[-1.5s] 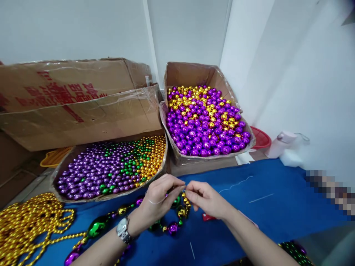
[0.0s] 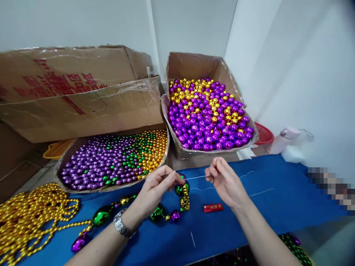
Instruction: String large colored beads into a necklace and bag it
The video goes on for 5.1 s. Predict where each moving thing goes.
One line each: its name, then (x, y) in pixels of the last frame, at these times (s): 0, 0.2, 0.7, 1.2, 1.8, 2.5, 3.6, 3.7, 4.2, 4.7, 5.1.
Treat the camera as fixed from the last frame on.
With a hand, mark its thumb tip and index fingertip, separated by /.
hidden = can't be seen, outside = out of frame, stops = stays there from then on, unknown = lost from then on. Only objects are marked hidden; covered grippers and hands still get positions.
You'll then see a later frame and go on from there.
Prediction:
large multicolored bead necklace: (159, 211) (159, 213) (150, 210) (117, 212) (145, 216) (161, 211) (160, 216) (160, 218) (159, 221) (150, 234) (149, 225)
left hand: (176, 175)/(177, 183) (178, 166)/(181, 172) (176, 134)/(172, 142) unknown
right hand: (216, 164)/(213, 168) (200, 173)/(196, 168) (195, 154)/(206, 157) unknown

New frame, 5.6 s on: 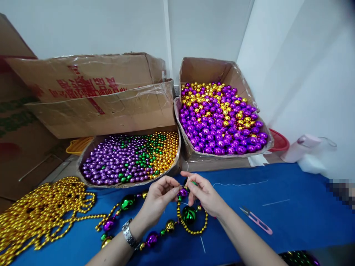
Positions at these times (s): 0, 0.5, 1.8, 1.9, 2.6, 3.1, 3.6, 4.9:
large multicolored bead necklace: (165, 222) (165, 222) (167, 220) (169, 220) (166, 220) (171, 217) stops
left hand: (181, 188)/(179, 188) (179, 188)/(177, 190) (155, 181)/(156, 188) (159, 179)/(159, 187) (167, 180)/(179, 183) (182, 182)/(185, 189) (179, 181)/(183, 187) (167, 183)/(167, 192)
right hand: (190, 183)/(188, 188) (186, 186)/(186, 189) (214, 179)/(212, 186) (213, 177)/(211, 185) (206, 189)/(202, 191) (190, 174)/(185, 170) (188, 187)/(188, 190) (211, 181)/(210, 183)

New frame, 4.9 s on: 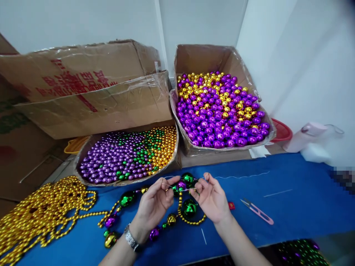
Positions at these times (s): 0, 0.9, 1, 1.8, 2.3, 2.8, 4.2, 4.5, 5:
large multicolored bead necklace: (168, 216) (168, 218) (170, 218) (183, 207) (175, 210) (172, 212) (174, 212) (170, 214) (170, 215)
pink thread snips: (258, 212) (258, 212) (258, 212) (258, 212) (250, 201) (201, 190) (249, 199) hidden hidden
red lighter: (231, 205) (231, 205) (231, 205) (231, 205) (231, 205) (231, 205) (218, 196) (210, 184) (206, 181)
left hand: (164, 180)/(163, 189) (185, 184)/(190, 184) (188, 183)/(194, 181) (196, 196)/(205, 190) (195, 191)/(200, 181) (195, 194)/(201, 181) (194, 191)/(193, 172) (197, 196)/(197, 175) (197, 198)/(197, 175)
right hand: (209, 175)/(208, 178) (187, 194)/(184, 190) (186, 189)/(186, 194) (232, 165)/(229, 167) (248, 200)/(243, 198) (205, 191)/(202, 195) (223, 201)/(216, 196) (208, 190)/(208, 189) (200, 182)/(207, 187)

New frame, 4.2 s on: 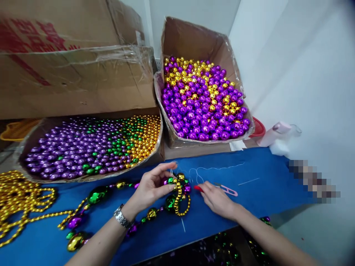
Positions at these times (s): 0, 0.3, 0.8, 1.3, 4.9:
red lighter: (199, 188) (193, 178) (189, 175) (188, 176) (220, 192)
left hand: (175, 186)/(176, 166) (179, 191)/(181, 169) stops
right hand: (204, 193)/(197, 188) (191, 185)/(190, 183) (183, 176)/(189, 180) (180, 180)/(188, 179) unknown

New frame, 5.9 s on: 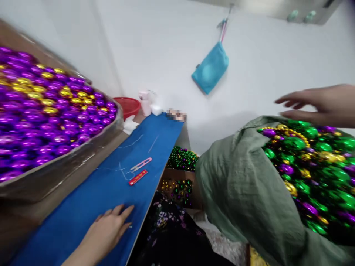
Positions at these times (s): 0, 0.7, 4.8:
left hand: (124, 220)/(131, 206) (98, 264)/(106, 239) outside
right hand: (281, 120)/(277, 107) (161, 172)/(149, 166) (160, 195)/(161, 187)

